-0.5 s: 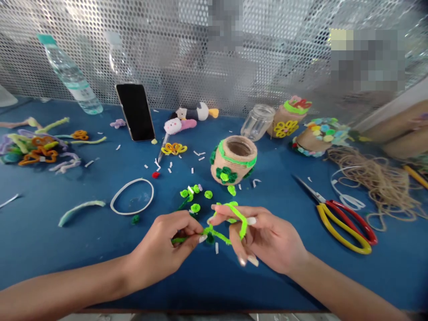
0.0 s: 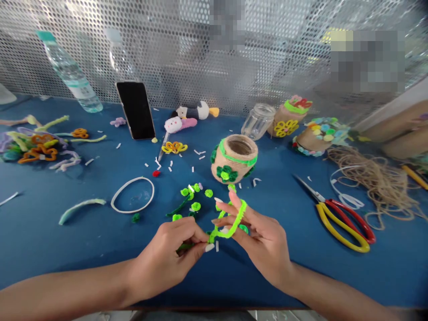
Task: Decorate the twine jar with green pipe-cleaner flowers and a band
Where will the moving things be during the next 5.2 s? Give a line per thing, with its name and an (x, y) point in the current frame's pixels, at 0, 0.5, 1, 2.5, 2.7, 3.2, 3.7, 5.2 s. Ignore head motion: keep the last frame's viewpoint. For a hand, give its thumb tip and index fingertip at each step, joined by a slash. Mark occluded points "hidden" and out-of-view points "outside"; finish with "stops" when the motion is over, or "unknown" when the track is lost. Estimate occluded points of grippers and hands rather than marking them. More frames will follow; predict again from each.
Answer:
long lime green pipe cleaner: (219, 234) (221, 233) (219, 238) (219, 213) (222, 223) (215, 236) (217, 231) (219, 230)
left hand: (202, 240)/(202, 251) (204, 246)/(214, 237) (209, 233)/(206, 256) (200, 234)/(209, 234) (198, 231)/(206, 232) (203, 234)/(206, 230) (194, 240)/(204, 241) (198, 244)/(205, 242)
right hand: (225, 226)/(228, 189) (224, 229)/(227, 190) (227, 239)/(228, 198) (234, 205)/(233, 225) (254, 211)/(255, 202) (220, 235)/(217, 239) (222, 226)/(222, 238) (223, 222)/(225, 238)

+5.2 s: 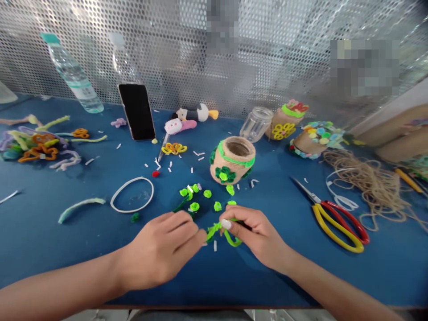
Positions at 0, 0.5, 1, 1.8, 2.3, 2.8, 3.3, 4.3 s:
long lime green pipe cleaner: (217, 228) (217, 222) (213, 229) (215, 233) (216, 234) (220, 218) (212, 219) (223, 204)
left hand: (197, 242)/(204, 241) (200, 239)/(202, 236) (188, 245)/(191, 237) (183, 235)/(185, 230) (187, 247)/(194, 244) (201, 269)/(212, 248) (188, 218)/(201, 208) (184, 204)/(189, 206)
right hand: (221, 220)/(224, 237) (222, 217)/(221, 230) (222, 220)/(221, 236) (228, 247)/(227, 240) (233, 244)/(227, 235) (235, 220)/(229, 221) (227, 224)/(225, 235) (242, 206)/(240, 219)

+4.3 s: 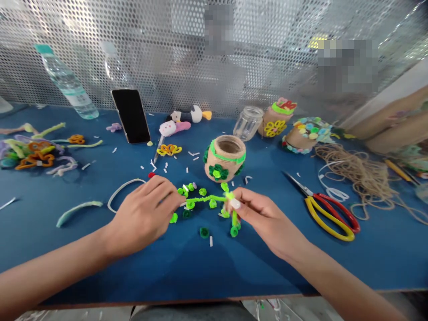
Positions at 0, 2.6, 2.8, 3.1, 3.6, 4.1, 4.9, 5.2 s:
long lime green pipe cleaner: (214, 199) hidden (186, 298) (187, 293) (187, 284) stops
small green pipe-cleaner coil: (237, 226) (237, 226) (237, 226) (237, 226) (240, 219) (222, 213) (209, 224) (214, 219)
small green pipe-cleaner coil: (234, 232) (234, 232) (234, 232) (234, 232) (234, 218) (209, 211) stops

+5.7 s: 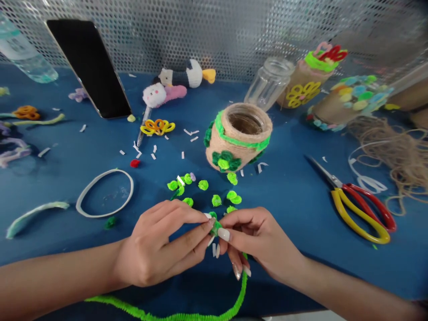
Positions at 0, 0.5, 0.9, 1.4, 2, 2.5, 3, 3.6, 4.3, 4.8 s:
left hand: (206, 236)/(213, 230) (208, 235)/(214, 230) (207, 237)/(217, 235) (207, 239)/(214, 240) (206, 233)/(220, 233) (207, 237)/(218, 241) (205, 240)/(215, 247) (205, 234)/(212, 239) (203, 240)/(217, 235) (206, 236)/(218, 239)
right hand: (218, 235)/(219, 242) (218, 238)/(228, 243) (218, 243)/(229, 246) (221, 249)/(229, 253) (216, 242)/(227, 245) (218, 248)/(226, 254) (214, 261)/(227, 258) (214, 251)/(217, 252) (215, 246)/(223, 258) (217, 236)/(222, 257)

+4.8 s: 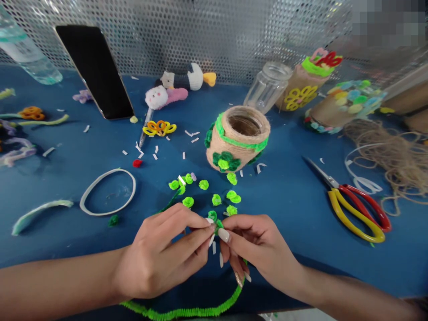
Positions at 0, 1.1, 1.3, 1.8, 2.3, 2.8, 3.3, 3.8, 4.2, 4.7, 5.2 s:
small green pipe-cleaner coil: (219, 226) (219, 230) (219, 231) (220, 226) (223, 230) (222, 236) (223, 233) (219, 236) stops
right hand: (218, 233)/(222, 253) (220, 244)/(232, 262) (222, 248)/(229, 264) (220, 236)/(225, 253) (221, 244)/(232, 259) (223, 249)/(235, 262) (223, 245)/(234, 261) (225, 247)/(234, 264) (223, 253)/(236, 267) (223, 257)/(234, 267) (221, 249)/(225, 256)

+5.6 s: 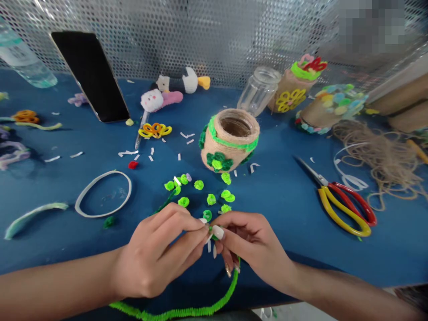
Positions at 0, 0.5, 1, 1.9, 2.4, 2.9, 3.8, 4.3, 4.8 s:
small green pipe-cleaner coil: (213, 233) (213, 232) (215, 239) (223, 220) (224, 219) (223, 214) (217, 225) (216, 229) (210, 220)
left hand: (201, 237)/(209, 234) (201, 250)/(209, 243) (198, 254)/(202, 248) (197, 227)/(194, 226) (187, 207)/(202, 207) unknown
right hand: (212, 234)/(210, 241) (211, 232)/(214, 239) (212, 227)/(220, 252) (222, 209)/(220, 231) (222, 207)/(222, 230) (223, 205)/(217, 216) (219, 214)/(225, 224) (217, 219)/(223, 230) (217, 215)/(222, 224)

